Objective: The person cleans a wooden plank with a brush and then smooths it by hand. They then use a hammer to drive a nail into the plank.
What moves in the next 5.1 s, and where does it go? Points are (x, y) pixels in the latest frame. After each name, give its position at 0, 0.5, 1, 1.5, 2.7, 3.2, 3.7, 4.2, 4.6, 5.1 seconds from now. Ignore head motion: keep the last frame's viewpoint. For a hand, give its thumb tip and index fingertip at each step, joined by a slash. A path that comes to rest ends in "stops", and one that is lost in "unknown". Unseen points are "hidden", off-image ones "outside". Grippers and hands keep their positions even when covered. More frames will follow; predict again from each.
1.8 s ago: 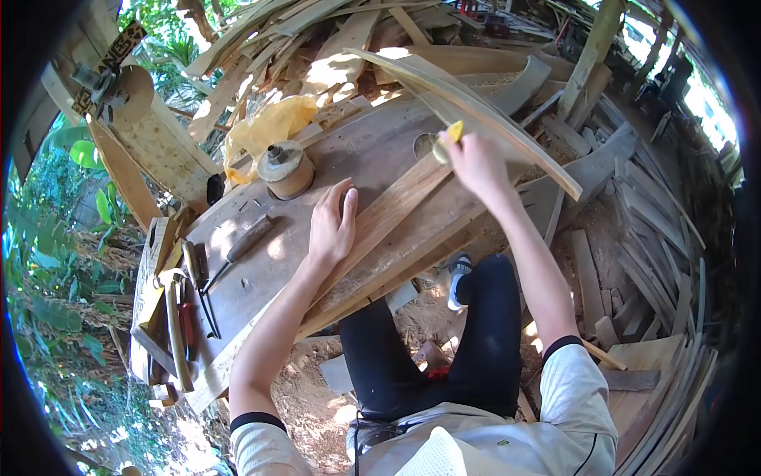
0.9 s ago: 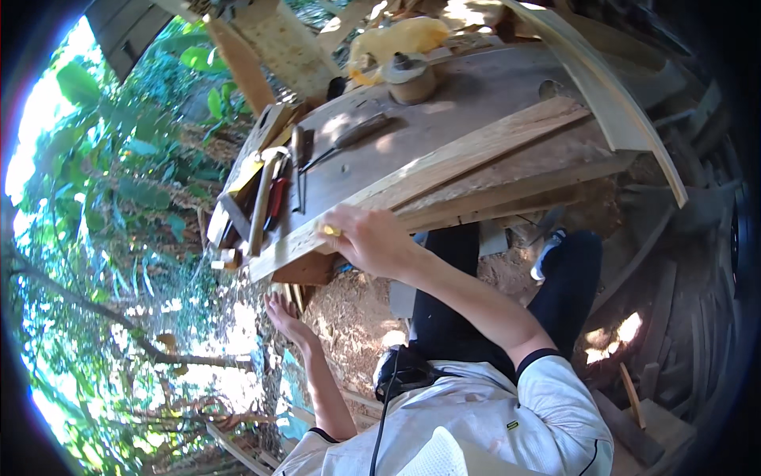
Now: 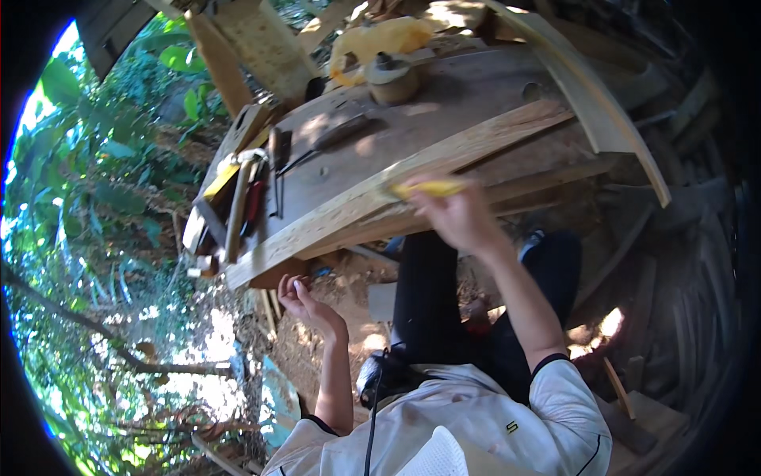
long wooden plank: (383, 190) (400, 179) (410, 177) (393, 172) (374, 174) (384, 170) stops
yellow-handled paintbrush: (422, 189) (478, 184) (539, 143) (504, 148) (422, 184) (503, 145) (550, 107) (546, 113) (492, 137) (491, 147)
left hand: (295, 283)/(291, 276) (379, 228)/(371, 191) (347, 220)/(354, 203) (345, 202)/(337, 192) (346, 198)/(343, 170) stops
right hand: (414, 193)/(409, 186) (484, 192)/(480, 178) (520, 157)/(526, 143) (518, 147)/(513, 143) (433, 188)/(430, 171) (506, 152)/(500, 137) (549, 112)/(542, 105) (545, 117)/(535, 108) (493, 143)/(488, 131) (478, 157)/(475, 146)

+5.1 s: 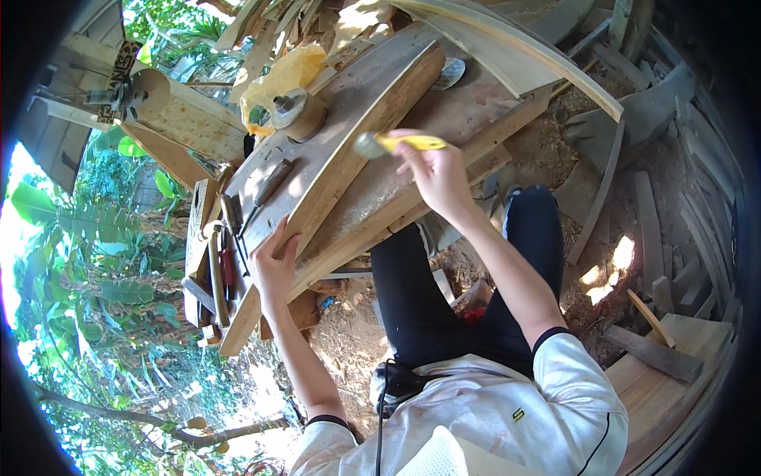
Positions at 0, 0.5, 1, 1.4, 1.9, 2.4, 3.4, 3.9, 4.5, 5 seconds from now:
long wooden plank: (321, 198) (317, 178) (156, 246) (154, 354) (173, 368) (178, 381) (206, 365) (223, 387) (233, 395) (250, 341)
yellow-handled paintbrush: (398, 143) (334, 244) (350, 345) (345, 326) (338, 312) (348, 303) (346, 309) (350, 293) (325, 300) (350, 253)
left hand: (295, 238)/(283, 216) (290, 254)/(277, 244) (210, 302)/(213, 288) (162, 385)/(151, 370) (159, 423)/(136, 398) (164, 425)/(142, 397) (169, 428)/(142, 395) (174, 422)/(143, 383) (196, 436)/(192, 402) (178, 437)/(187, 428)
right hand: (388, 158)/(383, 148) (346, 253)/(330, 233) (365, 343)/(334, 344) (361, 336)/(339, 336) (358, 318)/(339, 313) (370, 311)/(346, 307) (366, 318)/(347, 314) (357, 295)/(350, 288) (326, 291)/(323, 299) (350, 260)/(341, 247)

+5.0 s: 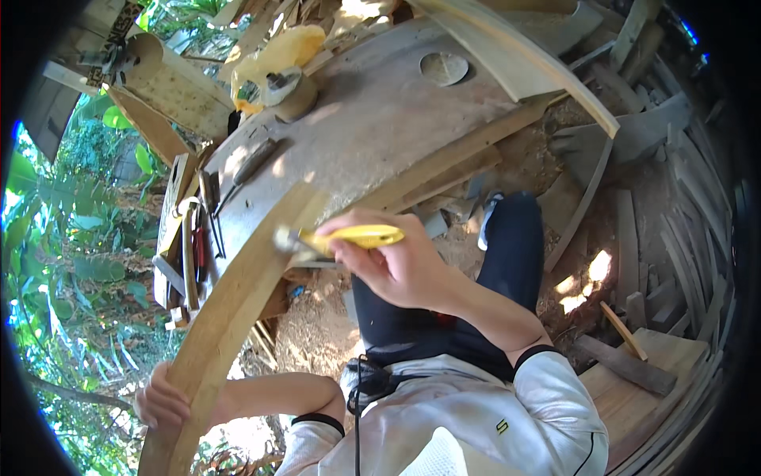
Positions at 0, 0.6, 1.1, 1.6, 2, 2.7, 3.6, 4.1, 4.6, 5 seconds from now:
long wooden plank: (220, 327) (240, 256) (246, 247) (259, 247) (283, 234) (285, 235) (278, 224) (286, 237) (305, 236) (300, 239)
yellow-handled paintbrush: (333, 239) (363, 136) (273, 240) (250, 255) (226, 441) (325, 190) (322, 153) (303, 205) (324, 162) (339, 132)
left hand: (145, 429)/(154, 419) (169, 344)/(148, 294) (184, 360)/(186, 292) (200, 341)/(208, 277) (208, 325)/(221, 262) (205, 330)/(220, 272) (207, 328)/(249, 296) (256, 351)/(281, 308) (296, 364)/(283, 298) (287, 360)/(280, 298)
right hand: (333, 247)/(324, 233) (358, 159)/(350, 139) (286, 258)/(267, 234) (246, 278)/(257, 267) (243, 437)/(232, 426) (324, 205)/(319, 191) (318, 181)/(308, 167) (309, 209)/(303, 201) (322, 175)/(317, 163) (334, 143)/(351, 137)

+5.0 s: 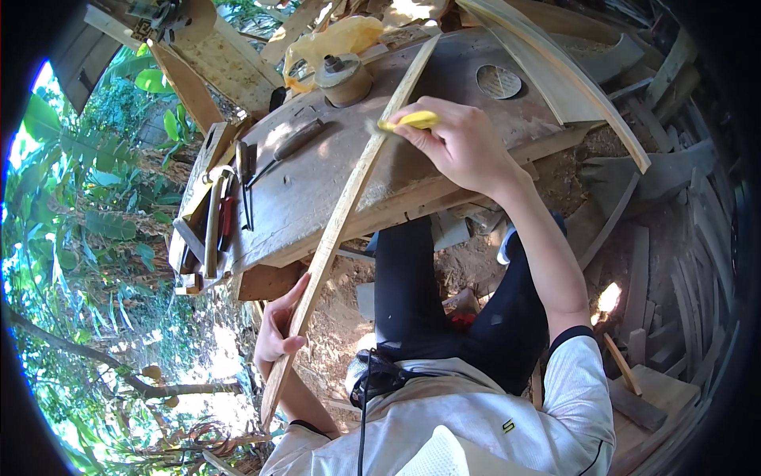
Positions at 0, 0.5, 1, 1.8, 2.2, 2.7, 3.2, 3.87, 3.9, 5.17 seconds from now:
long wooden plank: (337, 223) (327, 227) (332, 220) (342, 219) (348, 232) (359, 224) (381, 202) (382, 225) (382, 222) (371, 214)
yellow-handled paintbrush: (402, 123) (421, 93) (428, 42) (367, 141) (321, 392) (340, 366) (400, 214) (375, 345) (377, 317) (381, 161)
left hand: (305, 342)/(305, 279) (290, 334)/(300, 273) (287, 336)/(300, 276) (315, 285)/(326, 255) (325, 253)/(344, 230) (339, 259)/(355, 236) (353, 259)/(360, 250) (293, 269)/(358, 265) (295, 271)/(357, 266) (316, 346)/(323, 340)
right hand: (398, 132)/(412, 130) (410, 90)/(419, 90) (419, 38)/(433, 48) (361, 138)/(370, 144) (331, 387)/(302, 388) (344, 365)/(328, 356) (394, 217)/(397, 215) (378, 330)/(366, 318) (380, 312)/(369, 300) (381, 154)/(387, 152)

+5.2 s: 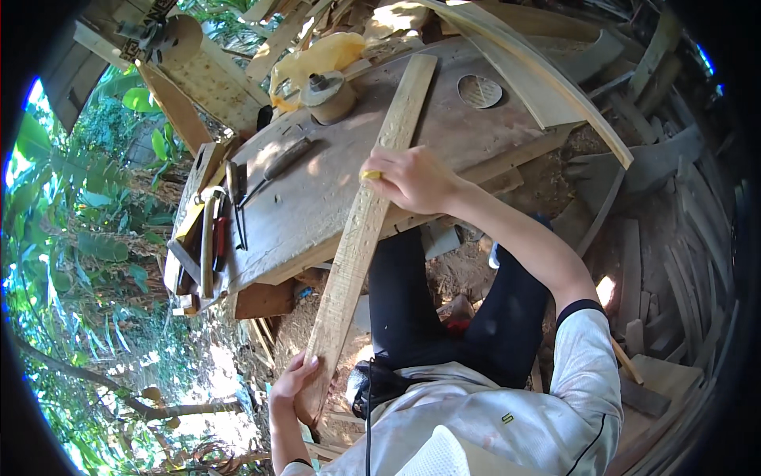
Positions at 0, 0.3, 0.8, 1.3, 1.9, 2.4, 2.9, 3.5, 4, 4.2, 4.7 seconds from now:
long wooden plank: (363, 226) (365, 213) (351, 236) (359, 220) (361, 229) (378, 246) (372, 229) (369, 238) (367, 246) (366, 231) (361, 272)
yellow-handled paintbrush: (371, 175) (436, 62) (352, 214) (355, 163) (362, 194) (373, 227) (398, 270) (371, 360) (354, 391) (348, 289) (361, 207)
left hand: (315, 359)/(322, 353) (316, 356)/(322, 354) (317, 362)/(319, 366) (323, 357)/(324, 363) (321, 333)/(348, 331) (348, 324)/(364, 340) (352, 314)/(365, 341) (359, 318)/(373, 322) (361, 325)/(371, 329) (359, 321)/(366, 334) (337, 325)/(350, 344)
right hand: (371, 168)/(377, 166) (431, 53)/(435, 73) (356, 203)/(350, 198) (367, 172)/(377, 165) (356, 207)/(366, 198) (365, 234)/(378, 225) (389, 287)/(395, 272) (375, 368)/(372, 350) (366, 395)/(356, 387) (357, 305)/(350, 292) (360, 186)/(359, 188)

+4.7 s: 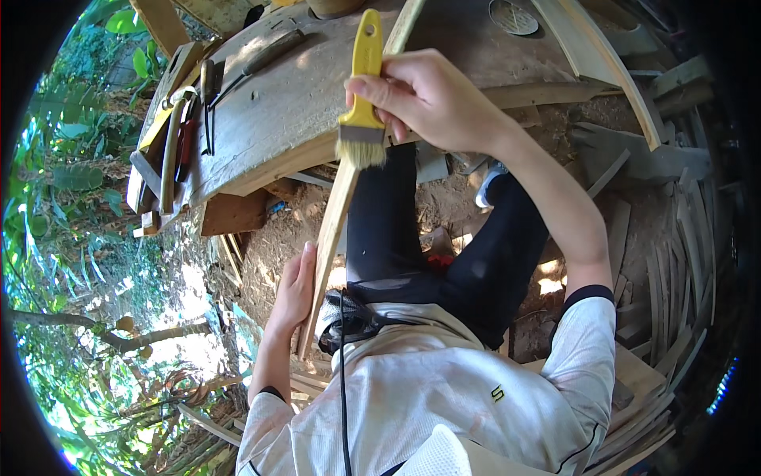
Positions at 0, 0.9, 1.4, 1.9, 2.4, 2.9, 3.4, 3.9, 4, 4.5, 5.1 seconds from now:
long wooden plank: (345, 184) (369, 122) (380, 112) (379, 116) (405, 92) (406, 98) (405, 93) (388, 106) (389, 111) (372, 115) (387, 115)
yellow-handled paintbrush: (364, 95) outside outside stops
round sanding disc: (514, 17) (514, 17) (514, 17) (507, 26) (544, 17) (372, 112) (404, 106) (441, 56) (522, 11) (429, 46) (513, 3)
left hand: (310, 243)/(323, 267) (272, 218)/(273, 239) (309, 257)/(282, 216) (284, 307)/(315, 256) (330, 286)/(310, 230) (321, 269)/(299, 211) (314, 269)/(294, 208) (308, 278)/(283, 230) (305, 281)/(281, 235) (307, 292)/(282, 255) (325, 293)/(296, 250)
right hand: (366, 72)/(361, 80) outside (506, 39)/(514, 16) (519, 29)/(515, 19) (539, 15)/(537, 8) (367, 153)/(354, 140) (394, 113)/(375, 104) (419, 69)/(401, 58) (451, 39)/(437, 26) (429, 35)/(410, 29) (463, 22)/(448, 16)

